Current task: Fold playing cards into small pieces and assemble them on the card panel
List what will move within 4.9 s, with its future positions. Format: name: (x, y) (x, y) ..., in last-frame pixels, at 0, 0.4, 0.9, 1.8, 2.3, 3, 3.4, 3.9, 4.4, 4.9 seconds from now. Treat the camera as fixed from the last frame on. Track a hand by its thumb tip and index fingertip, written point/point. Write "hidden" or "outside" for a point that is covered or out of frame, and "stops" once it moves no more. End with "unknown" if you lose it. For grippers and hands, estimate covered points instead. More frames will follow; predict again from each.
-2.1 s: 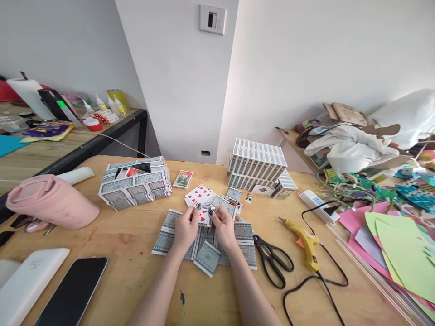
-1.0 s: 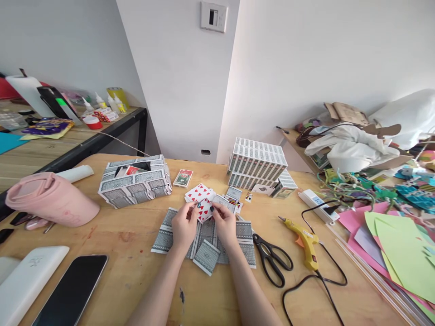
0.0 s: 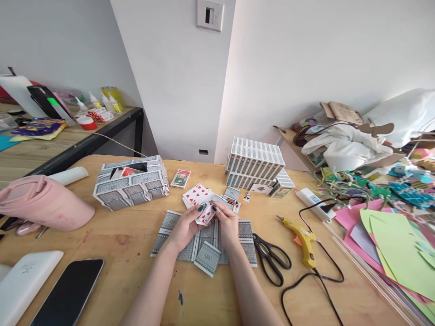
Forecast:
left hand: (202, 211)/(207, 207) (200, 211)/(198, 212) (208, 219)/(207, 221) (207, 223)/(207, 223) (205, 224)/(204, 225) (206, 224)/(204, 226) (204, 221)/(206, 220) (205, 211)/(207, 208) (209, 216)/(206, 203) (211, 219)/(207, 201)
right hand: (215, 210)/(212, 204) (224, 205)/(223, 204) (220, 207)/(217, 207) (212, 210)/(213, 203) (211, 212)/(211, 209) (210, 212)/(209, 203) (212, 210)/(219, 197) (203, 220)/(213, 198) (213, 209)/(219, 195) (217, 211)/(218, 196)

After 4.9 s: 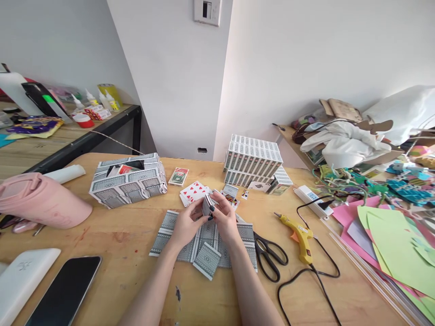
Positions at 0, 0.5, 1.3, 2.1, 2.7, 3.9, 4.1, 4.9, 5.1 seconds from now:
folded playing-card piece with grey patterned back: (207, 206) (204, 207) (203, 208) (204, 210) (204, 208) (201, 206) (200, 206) (200, 215) (200, 216)
left hand: (208, 217)/(205, 198) (204, 215)/(201, 199) (200, 217)/(201, 199) (201, 218)/(204, 200) (198, 215)/(198, 197) (203, 213)/(197, 194) (202, 212)/(195, 196) (195, 206)/(197, 210) (194, 204)/(197, 211)
right hand: (214, 208)/(216, 194) (211, 206)/(206, 212) (209, 208)/(206, 211) (211, 208)/(209, 214) (204, 214)/(201, 204) (214, 205)/(208, 202) unknown

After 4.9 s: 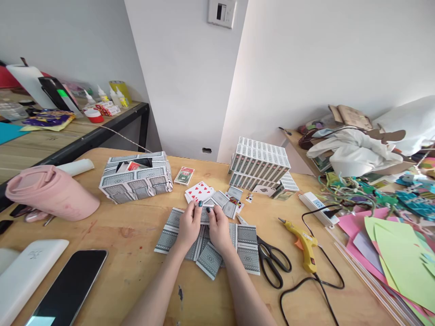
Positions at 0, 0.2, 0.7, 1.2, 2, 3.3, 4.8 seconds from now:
pair of red hearts playing cards: (199, 193) (199, 193) (199, 193) (199, 193) (199, 193) (211, 206) (212, 201)
left hand: (200, 206)/(202, 211) (200, 204)/(202, 211) (198, 205)/(195, 223) (199, 208)/(197, 227) (200, 209)/(204, 195) (203, 211)/(209, 211) (208, 213)/(208, 202)
right hand: (210, 210)/(210, 219) (211, 210)/(212, 219) (212, 210)/(211, 223) (213, 210)/(213, 225) (229, 204)/(239, 199) (224, 202)/(219, 209) (231, 201)/(225, 211)

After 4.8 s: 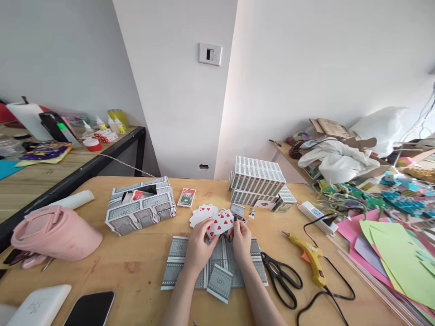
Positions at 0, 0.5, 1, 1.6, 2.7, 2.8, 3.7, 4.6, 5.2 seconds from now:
pair of red hearts playing cards: (220, 224) (218, 220) (221, 214) (216, 221) (214, 230) (213, 230) (214, 229) stops
left hand: (215, 235)/(214, 223) (210, 229)/(207, 219) (208, 229)/(202, 218) (213, 229)/(208, 219) (206, 227)/(206, 221) (206, 227)/(205, 221) (206, 227)/(206, 222) (206, 227)/(206, 222) (209, 230)/(212, 227)
right hand: (236, 220)/(232, 230) (234, 221)/(232, 224) (234, 221)/(234, 223) (225, 225)/(226, 220) (223, 225)/(220, 232) (221, 226)/(219, 231) (220, 226)/(216, 227) stops

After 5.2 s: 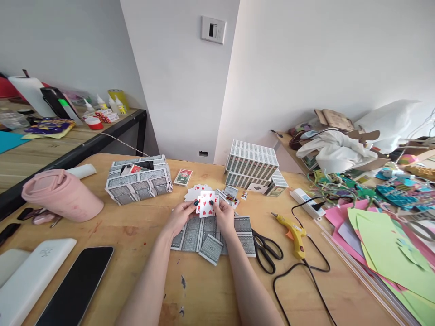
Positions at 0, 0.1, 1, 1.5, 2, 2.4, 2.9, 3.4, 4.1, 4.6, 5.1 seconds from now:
left hand: (200, 204)/(204, 202) (200, 204)/(204, 203) (201, 205)/(206, 205) (201, 205)/(204, 207) (202, 205)/(203, 207) (203, 205)/(203, 206) (203, 204)/(201, 208) (198, 203)/(197, 210) (197, 202)/(195, 211) (195, 202)/(195, 212) (195, 200)/(200, 210)
right hand: (213, 202)/(210, 203) (213, 202)/(210, 203) (213, 203)/(212, 209) (212, 204)/(211, 208) (212, 204)/(212, 209) (212, 204)/(212, 209) (211, 205)/(217, 212) (210, 205)/(217, 212) (208, 206)/(215, 213) (205, 207)/(213, 214) (212, 202)/(213, 208)

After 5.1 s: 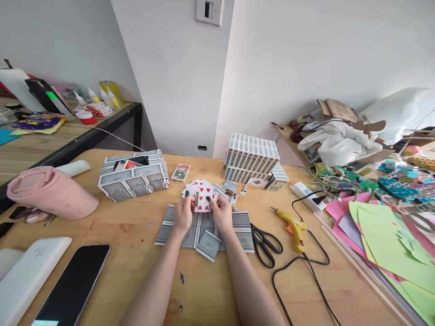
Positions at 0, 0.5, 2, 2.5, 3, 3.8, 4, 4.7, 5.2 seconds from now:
left hand: (193, 196)/(198, 206) (201, 201)/(198, 210) (196, 198)/(194, 206) (197, 199)/(195, 208) (203, 204)/(207, 203) (206, 206)/(208, 206) (206, 206)/(208, 208) (199, 203)/(201, 203) (206, 206)/(210, 201)
right hand: (210, 198)/(212, 204) (212, 198)/(213, 202) (210, 201)/(204, 198) (210, 201)/(205, 204) (212, 200)/(209, 199) (215, 198)/(213, 193) (216, 198)/(214, 194) (211, 201)/(207, 196) (214, 201)/(213, 197)

